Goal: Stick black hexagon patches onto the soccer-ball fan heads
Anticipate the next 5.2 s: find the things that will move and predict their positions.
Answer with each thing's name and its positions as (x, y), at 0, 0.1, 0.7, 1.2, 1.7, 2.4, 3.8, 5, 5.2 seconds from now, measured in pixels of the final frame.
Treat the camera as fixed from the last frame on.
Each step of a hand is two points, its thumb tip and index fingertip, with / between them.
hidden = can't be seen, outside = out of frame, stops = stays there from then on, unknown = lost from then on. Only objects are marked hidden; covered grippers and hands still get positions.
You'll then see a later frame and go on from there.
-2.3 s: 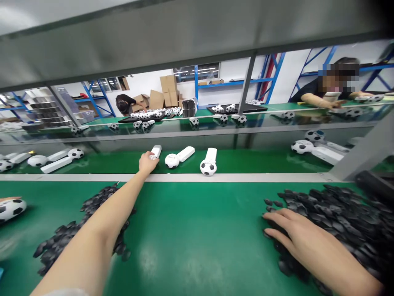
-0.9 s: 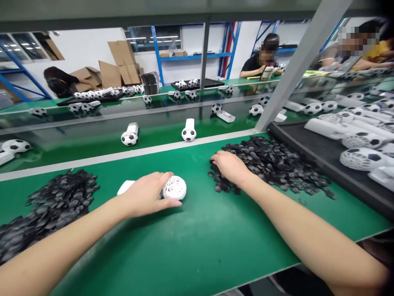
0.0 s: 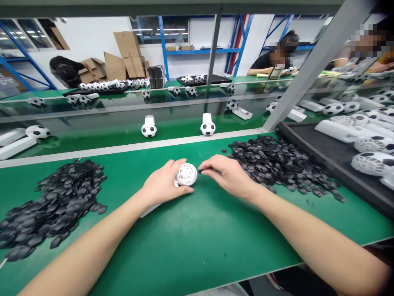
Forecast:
black hexagon patch: (201, 171) (199, 173) (189, 185) (188, 184) (189, 182) (176, 180) hidden hidden hidden
black hexagon patch: hidden hidden hidden hidden hidden (205, 160) (188, 180) (178, 186) (177, 185)
left hand: (193, 189)/(186, 161) (194, 190)/(186, 161) (193, 189)/(190, 163) (194, 187)/(191, 164) (188, 187)/(188, 164) (169, 177)/(189, 163) (191, 185)/(189, 165) (190, 197)/(194, 171) (188, 197)/(195, 173)
right hand: (204, 170)/(200, 171) (200, 177)/(192, 181) (191, 184)/(186, 166) (188, 187)/(185, 165) (192, 176)/(188, 164) (203, 163)/(201, 159) (192, 177)/(193, 170) (199, 175)/(196, 175) (199, 178)/(195, 180)

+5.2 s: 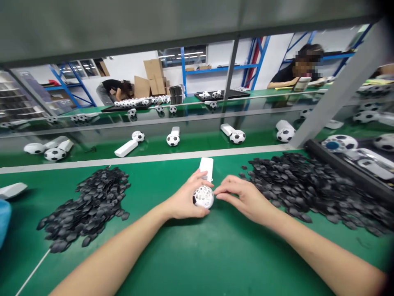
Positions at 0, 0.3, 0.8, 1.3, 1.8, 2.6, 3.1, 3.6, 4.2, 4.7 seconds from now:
black hexagon patch: (215, 195) (215, 199) (209, 204) (209, 202) (206, 203) (190, 200) hidden hidden hidden hidden
left hand: (206, 214)/(213, 189) (204, 212)/(213, 190) (212, 212)/(214, 189) (209, 208)/(214, 189) (211, 208)/(213, 191) (198, 208)/(209, 191) (209, 211)/(212, 190) (204, 207)/(211, 191) stops
right hand: (218, 195)/(214, 196) (217, 201)/(216, 203) (213, 204)/(214, 207) (210, 203)/(219, 205) (242, 166)/(239, 166) (217, 194)/(209, 197) (208, 201)/(209, 203) (207, 200)/(208, 200) stops

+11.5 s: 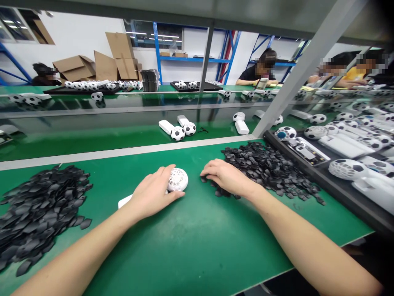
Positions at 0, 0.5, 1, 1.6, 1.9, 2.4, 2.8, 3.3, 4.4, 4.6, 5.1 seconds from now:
black hexagon patch: hidden hidden (184, 197) (183, 193) (182, 192) (181, 191) (181, 194) (188, 190) (182, 191) (182, 191) (178, 195)
left hand: (182, 191)/(175, 166) (180, 194)/(177, 167) (185, 199)/(180, 167) (185, 196)/(181, 170) (184, 195)/(181, 170) (184, 194)/(182, 170) (183, 194)/(180, 169) (185, 199)/(179, 170) (188, 196)/(180, 171) (188, 195)/(181, 173) (172, 194)/(184, 172)
right hand: (208, 174)/(202, 178) (204, 172)/(200, 173) (189, 195)/(188, 198) (187, 193)/(185, 177) (185, 192)/(183, 172) (184, 191)/(181, 172) (185, 194)/(182, 195) (193, 189)/(188, 192) (185, 190)/(181, 174) (185, 190)/(182, 174) (200, 179)/(198, 176)

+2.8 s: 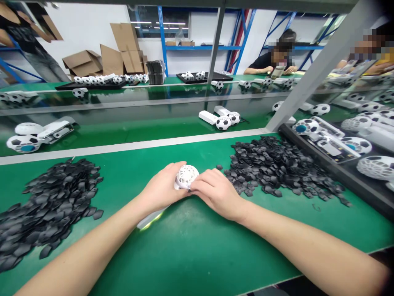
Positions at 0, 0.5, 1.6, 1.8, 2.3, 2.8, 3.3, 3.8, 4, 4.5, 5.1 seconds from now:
black hexagon patch: (190, 190) (197, 186) (190, 187) (190, 186) (187, 190) (181, 189) (180, 187) hidden hidden hidden hidden
black hexagon patch: hidden hidden hidden hidden hidden hidden (202, 189) (192, 191) stops
left hand: (191, 190)/(188, 164) (193, 194)/(187, 165) (196, 191)/(188, 166) (196, 190)/(189, 168) (180, 189)/(192, 167) (171, 184)/(192, 168) (193, 202)/(193, 168) (201, 195)/(194, 172) (202, 195)/(197, 172) (199, 191)/(194, 175) (199, 192)/(195, 175)
right hand: (194, 189)/(190, 191) (202, 185)/(197, 188) (194, 185)/(190, 169) (193, 185)/(190, 169) (209, 175)/(207, 171) (210, 177)/(207, 177) (203, 188)/(201, 189) (196, 191)/(194, 175) (195, 190)/(191, 167) (197, 189)/(190, 168) (194, 189)/(190, 170)

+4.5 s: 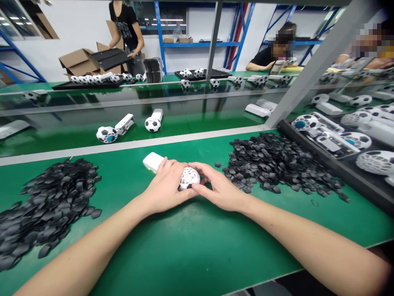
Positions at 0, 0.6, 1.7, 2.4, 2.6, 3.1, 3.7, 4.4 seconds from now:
black hexagon patch: (190, 187) (189, 187) (183, 188) (177, 186) stops
black hexagon patch: hidden hidden hidden (198, 178) (199, 178) (195, 182) (190, 187) (187, 188)
left hand: (197, 189)/(193, 173) (197, 190)/(193, 173) (192, 193)/(192, 167) (187, 194)/(195, 170) (186, 195)/(195, 170) (195, 198)/(196, 170) (193, 194)/(195, 170) (188, 192)/(195, 171)
right hand: (194, 187)/(188, 166) (192, 187)/(188, 168) (216, 165)/(211, 163) (202, 178)/(197, 179) (202, 179)/(196, 177) (201, 185)/(189, 189) (192, 185)/(196, 186) (190, 187)/(194, 186)

